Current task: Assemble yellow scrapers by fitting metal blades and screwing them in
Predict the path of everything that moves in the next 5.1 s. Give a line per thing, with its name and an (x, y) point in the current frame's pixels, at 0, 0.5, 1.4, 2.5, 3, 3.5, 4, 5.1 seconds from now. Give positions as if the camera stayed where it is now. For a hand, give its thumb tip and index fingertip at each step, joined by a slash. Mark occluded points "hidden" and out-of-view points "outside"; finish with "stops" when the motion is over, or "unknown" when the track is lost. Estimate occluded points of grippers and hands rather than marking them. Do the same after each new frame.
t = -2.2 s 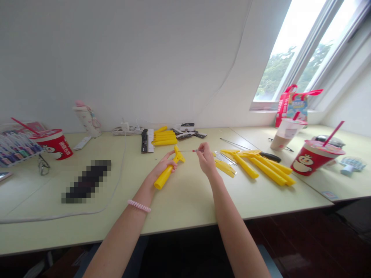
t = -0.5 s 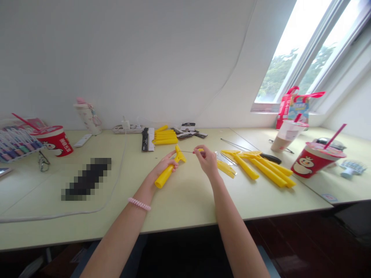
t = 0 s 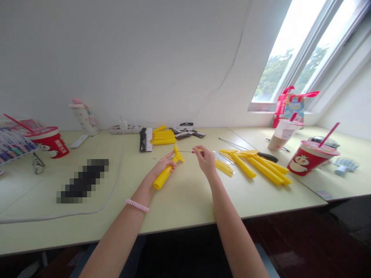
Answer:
yellow scraper: (166, 171) (166, 171) (168, 171) (171, 171) (168, 166) (167, 162) (160, 153) (177, 161)
small screwdriver: (193, 151) (193, 151) (192, 151) (204, 157) stops
black and white cardboard sleeve: hidden hidden hidden (184, 134) (196, 129) (203, 143) (191, 158) (183, 175)
left hand: (176, 166)/(176, 151) (175, 166)/(175, 150) (176, 164)/(174, 149) (178, 163)/(177, 153) (171, 152)/(174, 150) (167, 149)/(169, 147) (152, 146)/(160, 145) (176, 152)/(173, 148)
right hand: (195, 148)/(192, 151) (195, 148)/(191, 154) (196, 146)/(191, 153) (181, 143)/(178, 140) (197, 134)/(197, 127) (207, 144)/(203, 143) (195, 156)/(193, 160) (194, 173)/(192, 173)

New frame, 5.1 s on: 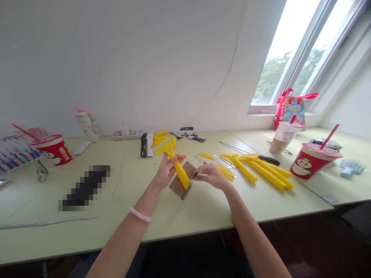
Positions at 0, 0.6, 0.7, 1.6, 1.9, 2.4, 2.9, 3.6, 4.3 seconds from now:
yellow scraper: (177, 166) (177, 164) (177, 164) (205, 178) (203, 180) (193, 165) (177, 147) (158, 151) (161, 146)
black and white cardboard sleeve: (183, 181) (184, 182) (184, 181) (194, 165) (190, 169) (180, 159) (158, 151) (144, 149) (147, 144)
left hand: (176, 157)/(174, 153) (178, 159)/(172, 150) (178, 159)/(171, 149) (185, 160)/(192, 163) (191, 169)/(190, 162) (180, 160)/(177, 153) (158, 154)/(160, 151) (148, 155)/(146, 153) (153, 152)/(153, 150)
right hand: (194, 178)/(193, 178) (192, 176)/(189, 173) (191, 176)/(188, 173) (201, 162)/(199, 160) (198, 164)/(197, 155) (198, 171)/(197, 159) (207, 162)/(203, 158) (202, 167)/(198, 168) (211, 169)/(207, 169)

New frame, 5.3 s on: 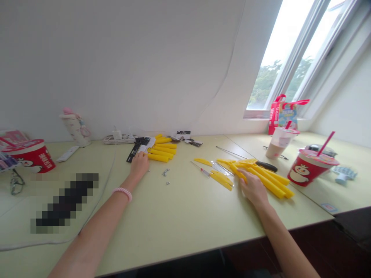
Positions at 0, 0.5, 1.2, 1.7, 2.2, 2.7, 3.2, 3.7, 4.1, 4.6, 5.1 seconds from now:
yellow scraper: (239, 173) (188, 164) (177, 187) (181, 195) (181, 195) stops
metal blade: hidden hidden hidden hidden (215, 165) (211, 157) (202, 158) (203, 162) stops
left hand: (147, 158)/(147, 158) (169, 158)/(174, 156) (180, 168)/(182, 168) (187, 172)/(191, 173) (188, 173)/(192, 176) (189, 174)/(192, 176) (188, 176)/(191, 176) stops
right hand: (242, 177)/(237, 170) (197, 177)/(193, 166) (218, 165)/(215, 161) (216, 169)/(217, 169) (218, 169)/(218, 167) (213, 161)/(211, 160) (200, 161)/(201, 166) (196, 166)/(197, 167) (197, 166)/(201, 164) (203, 158)/(204, 159) (203, 160)/(205, 162)

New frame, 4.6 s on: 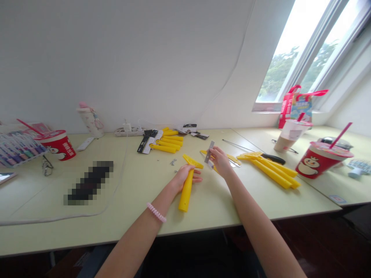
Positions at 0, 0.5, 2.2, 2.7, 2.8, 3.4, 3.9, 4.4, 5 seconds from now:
yellow scraper: (187, 184) (188, 184) (185, 188) (187, 187) (187, 187) (192, 189) stops
metal blade: (209, 152) (209, 154) (189, 158) (190, 158) (190, 158) (191, 160) stops
yellow plastic clamp plate: (233, 159) (233, 159) (233, 159) (233, 159) (233, 159) (233, 159) (231, 158) (239, 152) (201, 153)
left hand: (196, 166)/(200, 167) (197, 167)/(198, 168) (187, 157)/(190, 163) (183, 154)/(184, 159) (182, 154)/(183, 159) (183, 157)/(186, 159) stops

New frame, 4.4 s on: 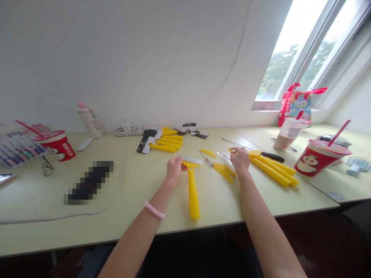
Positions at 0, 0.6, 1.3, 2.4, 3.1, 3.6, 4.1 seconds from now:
yellow scraper: (192, 188) (193, 189) (192, 190) (190, 187) (184, 182) (175, 174) (176, 176)
yellow plastic clamp plate: (238, 151) (200, 152) (189, 162) (189, 160) (183, 157) (171, 150) (173, 152)
left hand: (183, 158)/(185, 161) (183, 158)/(185, 160) (182, 160)/(186, 160) (191, 159)/(194, 163) (184, 156)/(184, 158) (173, 149)/(173, 152) (176, 150)/(176, 154)
right hand: (232, 152)/(229, 149) (202, 154)/(207, 154) (192, 162)/(192, 164) (194, 160)/(191, 157) (197, 155)/(193, 153) (183, 166)/(178, 165) (178, 159)/(177, 162)

